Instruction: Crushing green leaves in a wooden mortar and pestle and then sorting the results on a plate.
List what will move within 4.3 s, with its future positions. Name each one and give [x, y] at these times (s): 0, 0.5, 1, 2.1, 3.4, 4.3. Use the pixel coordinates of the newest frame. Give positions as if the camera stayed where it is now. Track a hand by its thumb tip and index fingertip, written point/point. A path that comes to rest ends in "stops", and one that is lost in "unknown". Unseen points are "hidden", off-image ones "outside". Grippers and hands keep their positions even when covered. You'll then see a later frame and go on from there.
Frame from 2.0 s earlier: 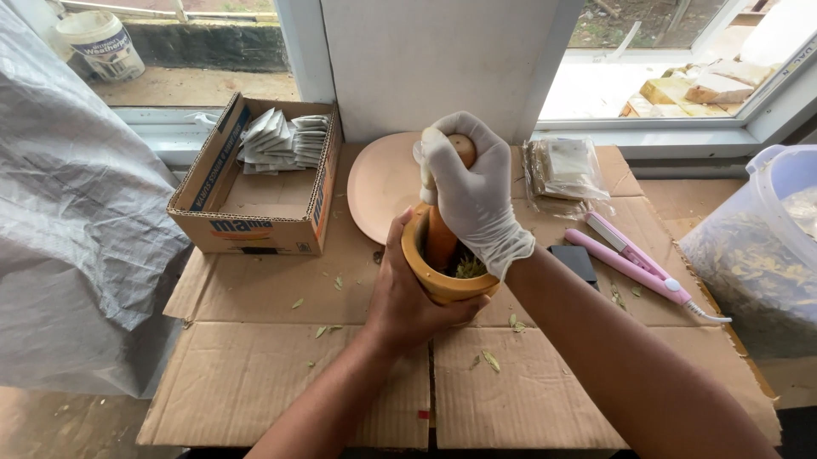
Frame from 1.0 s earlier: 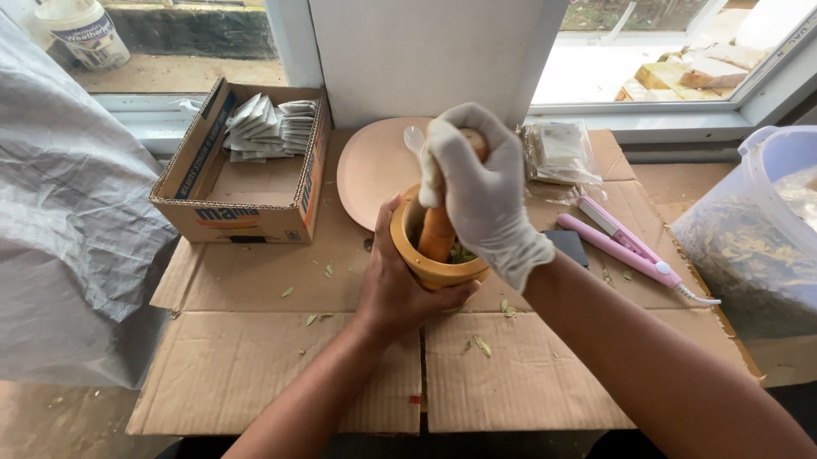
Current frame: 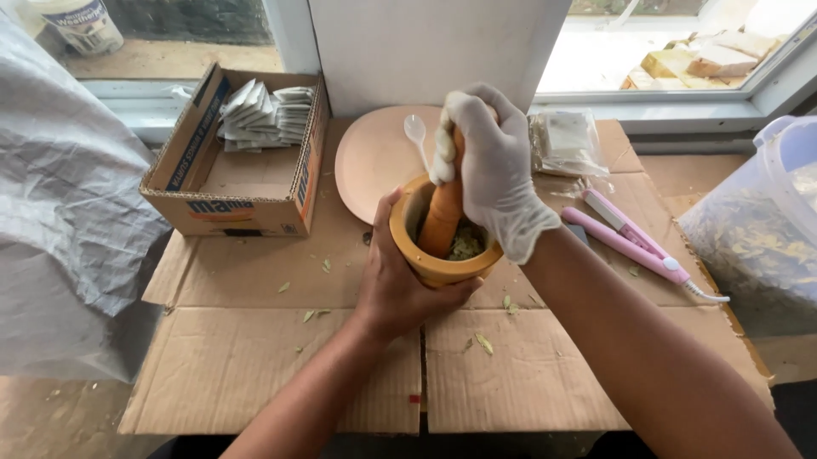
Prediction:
wooden pestle: [451, 189] [493, 159] [450, 190] [450, 198] [464, 189] [465, 199]
right hand: [449, 108]/[455, 131] [513, 45]/[512, 70] [450, 106]/[454, 129] [432, 123]/[432, 153] [474, 108]/[469, 126] [455, 138]/[454, 160]

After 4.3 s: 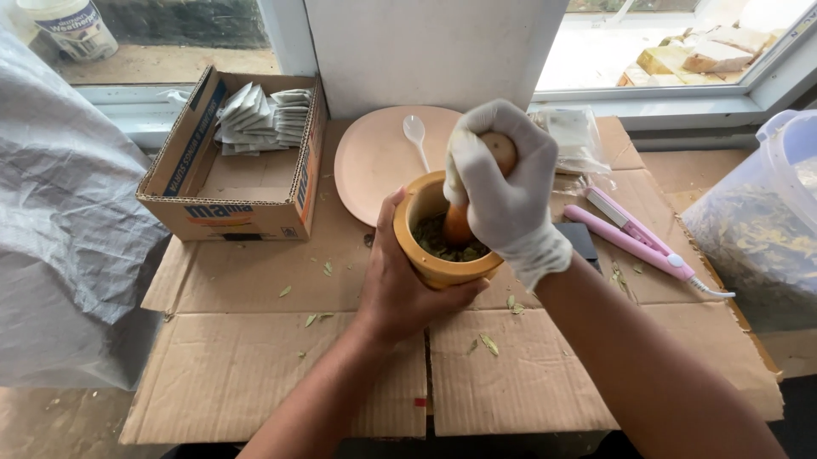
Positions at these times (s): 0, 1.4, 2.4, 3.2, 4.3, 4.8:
wooden pestle: [472, 198] [434, 202] [456, 200] [448, 197] [449, 179] [463, 195]
right hand: [462, 135]/[460, 157] [406, 135]/[409, 156] [420, 168]/[422, 184] [405, 131]/[411, 157] [458, 89]/[459, 113] [442, 126]/[440, 150]

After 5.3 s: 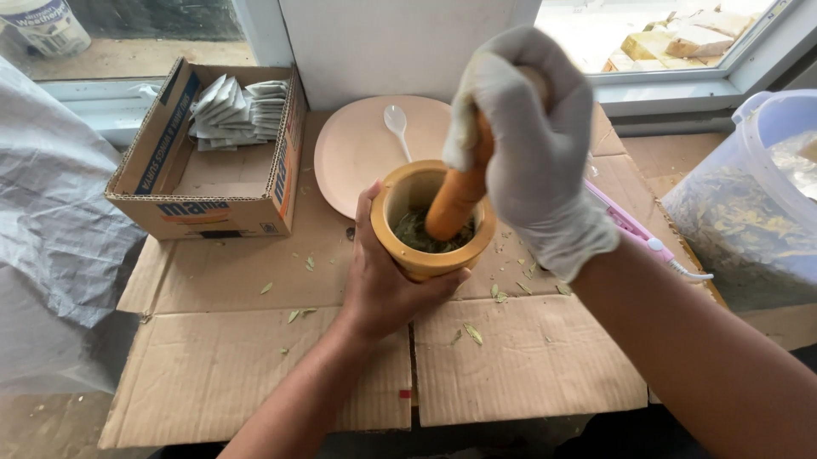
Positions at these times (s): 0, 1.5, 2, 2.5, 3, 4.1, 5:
wooden pestle: [480, 159] [433, 188] [432, 175] [438, 183] [441, 182] [446, 184] [418, 195]
right hand: [478, 72]/[477, 103] [424, 112]/[426, 132] [413, 89]/[420, 114] [395, 94]/[412, 121] [406, 88]/[417, 118] [433, 97]/[435, 123] [393, 116]/[400, 142]

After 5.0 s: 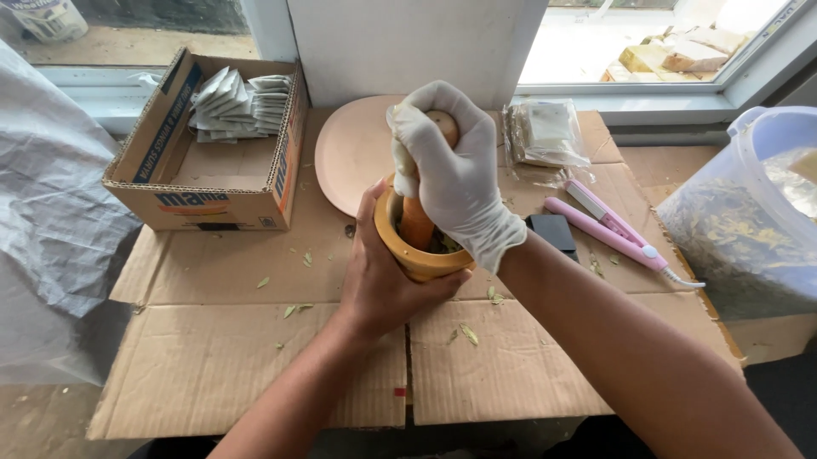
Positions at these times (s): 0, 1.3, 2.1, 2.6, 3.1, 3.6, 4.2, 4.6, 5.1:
wooden pestle: [423, 191] [431, 199] [453, 186] [481, 173] [427, 175] [447, 172] [472, 154] [422, 189] [465, 154]
right hand: [400, 112]/[406, 138] [406, 133]/[416, 157] [436, 111]/[438, 124] [479, 99]/[481, 114] [411, 89]/[415, 108] [426, 87]/[432, 111] [478, 52]/[476, 86] [394, 116]/[392, 136] [462, 70]/[465, 87]

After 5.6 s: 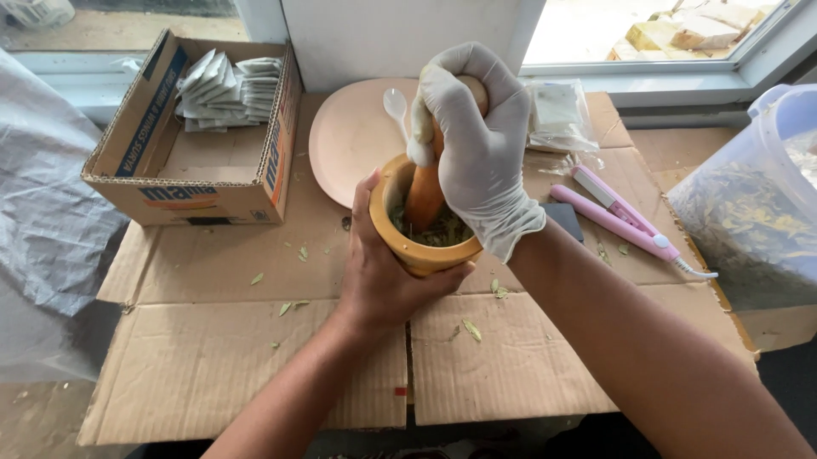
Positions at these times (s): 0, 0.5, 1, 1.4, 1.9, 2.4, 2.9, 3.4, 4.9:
wooden pestle: [435, 166] [452, 172] [456, 179] [431, 168] [427, 175] [434, 173] [517, 137] [427, 175] [506, 147]
right hand: [429, 75]/[434, 102] [425, 86]/[429, 109] [438, 96]/[442, 120] [427, 83]/[431, 111] [406, 97]/[407, 122] [419, 90]/[423, 116] [535, 29]/[519, 67] [422, 92]/[420, 117] [546, 44]/[545, 77]

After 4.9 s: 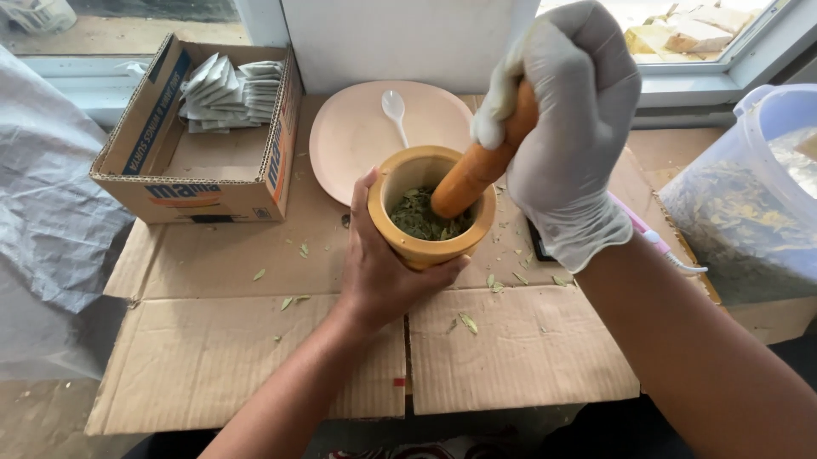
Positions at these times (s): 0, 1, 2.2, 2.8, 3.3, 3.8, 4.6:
wooden pestle: [495, 143] [424, 172] [466, 157] [428, 178] [430, 177] [429, 167] [424, 167]
right hand: [530, 47]/[530, 77] [414, 86]/[418, 115] [480, 65]/[452, 127] [394, 96]/[415, 147] [416, 101]/[414, 139] [432, 81]/[425, 120] [441, 87]/[429, 128]

